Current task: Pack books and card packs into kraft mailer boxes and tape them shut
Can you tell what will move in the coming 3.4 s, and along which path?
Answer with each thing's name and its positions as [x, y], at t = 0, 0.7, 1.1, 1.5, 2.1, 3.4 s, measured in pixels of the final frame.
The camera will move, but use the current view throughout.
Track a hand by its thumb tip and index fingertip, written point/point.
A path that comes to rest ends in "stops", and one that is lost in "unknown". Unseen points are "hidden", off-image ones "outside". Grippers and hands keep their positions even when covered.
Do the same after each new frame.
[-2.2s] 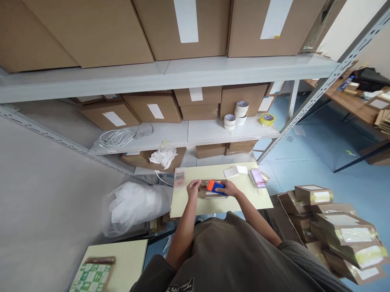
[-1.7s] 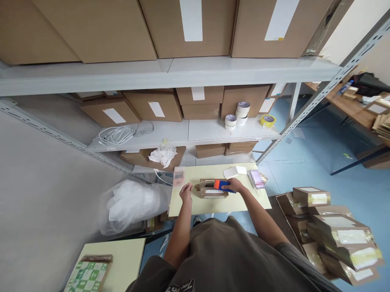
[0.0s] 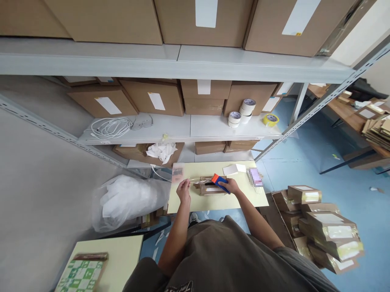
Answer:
orange and blue tape dispenser: [220, 182] [220, 178] [219, 177] [219, 172] [215, 181] [215, 177]
right hand: [219, 182]/[223, 186] [219, 178]/[223, 182] [218, 177]/[223, 181] [219, 174]/[224, 177] [213, 181]/[217, 182] [213, 177]/[219, 181]

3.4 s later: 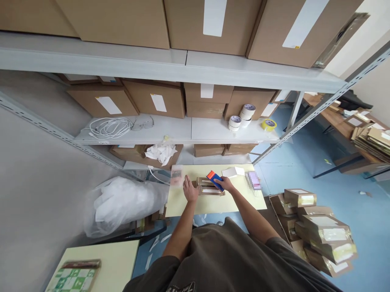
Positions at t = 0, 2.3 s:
left hand: [200, 182]/[189, 175] [202, 184]/[203, 185]
right hand: [213, 179]/[219, 183] [214, 189]/[218, 185]

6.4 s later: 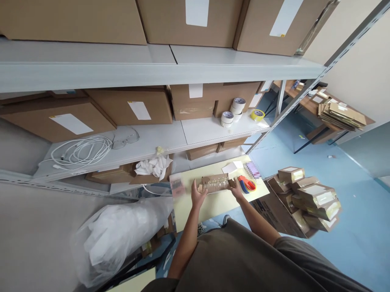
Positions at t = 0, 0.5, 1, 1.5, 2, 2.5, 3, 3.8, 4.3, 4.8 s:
left hand: [206, 189]/[197, 179] [209, 191]/[214, 186] [212, 196]/[212, 198] [211, 198]/[207, 181] [213, 195]/[204, 178] [214, 193]/[214, 187] [215, 194]/[216, 189] [186, 193]/[183, 187] [174, 195]/[173, 192] [176, 191]/[174, 186]
right hand: [228, 187]/[231, 177] [232, 184]/[230, 179] [234, 184]/[233, 182] [233, 184]/[233, 181] [227, 187]/[221, 178] [223, 180]/[218, 172] [224, 178]/[219, 173] [190, 189]/[186, 182] [176, 198]/[175, 191] unknown

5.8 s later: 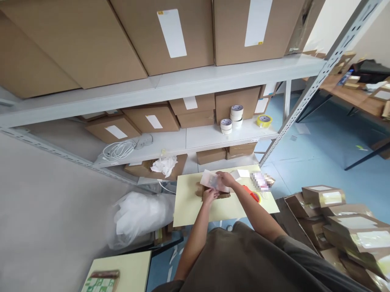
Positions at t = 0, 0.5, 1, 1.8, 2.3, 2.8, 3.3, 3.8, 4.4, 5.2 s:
orange and blue tape dispenser: [251, 194] [251, 194] [251, 194] [251, 194] [247, 193] [244, 190] [241, 187] [222, 191] [227, 194] [232, 188]
left hand: [217, 186]/[217, 189] [201, 192]/[195, 188] [213, 202]/[210, 188] [205, 191]/[204, 175] [206, 193]/[207, 186] [208, 194]/[211, 188] [209, 196]/[212, 189] [210, 193]/[211, 186] [221, 189]/[220, 187] [202, 183]/[204, 185]
right hand: [222, 179]/[215, 174] [224, 181]/[220, 173] [236, 190]/[234, 189] [227, 194]/[228, 185] [246, 195]/[245, 193] unknown

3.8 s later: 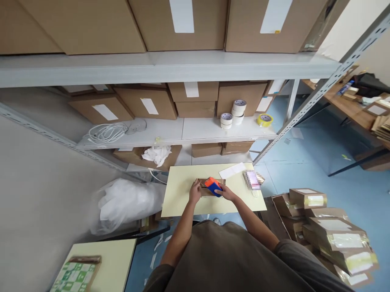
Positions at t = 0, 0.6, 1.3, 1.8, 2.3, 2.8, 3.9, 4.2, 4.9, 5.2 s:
orange and blue tape dispenser: [214, 187] [218, 190] [225, 185] [223, 186] [223, 187] [223, 185] [195, 180] [186, 179] [217, 183] [211, 182]
small kraft mailer box: [208, 187] [209, 189] [209, 189] [209, 189] [209, 187] [210, 186] [189, 182] [183, 183] [202, 183] [194, 182]
left hand: [202, 187]/[203, 180] [213, 184]/[213, 182] [195, 177]/[196, 178] unknown
right hand: [214, 190]/[213, 188] [220, 196]/[220, 193] [224, 187]/[230, 189] [221, 188]/[228, 187] [223, 188]/[228, 189] [221, 186]/[228, 188] [200, 181]/[209, 183] [193, 180]/[201, 179] [219, 183]/[227, 185] [214, 182]/[222, 185]

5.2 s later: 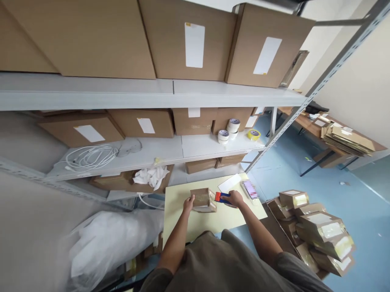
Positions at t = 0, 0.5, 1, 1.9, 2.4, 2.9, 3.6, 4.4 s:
orange and blue tape dispenser: [222, 198] [194, 197] [203, 202] [204, 198] [196, 201] [232, 198] [238, 200] [240, 205]
small kraft mailer box: [203, 200] [191, 203] [203, 205] [193, 202] [193, 204] [205, 199] [207, 199] [209, 197]
left hand: [195, 194]/[196, 200] [183, 194]/[183, 193] [195, 199]/[194, 200] [181, 199]/[181, 200] [187, 198]/[185, 198] [196, 195]/[193, 196] [196, 196]/[194, 197] [200, 195]/[196, 193]
right hand: [221, 197]/[228, 199] [195, 196]/[202, 197] [204, 202]/[211, 198] [204, 199]/[212, 197] [196, 203]/[202, 197] [228, 198]/[232, 198] [237, 204]/[237, 204] [216, 191]/[212, 192]

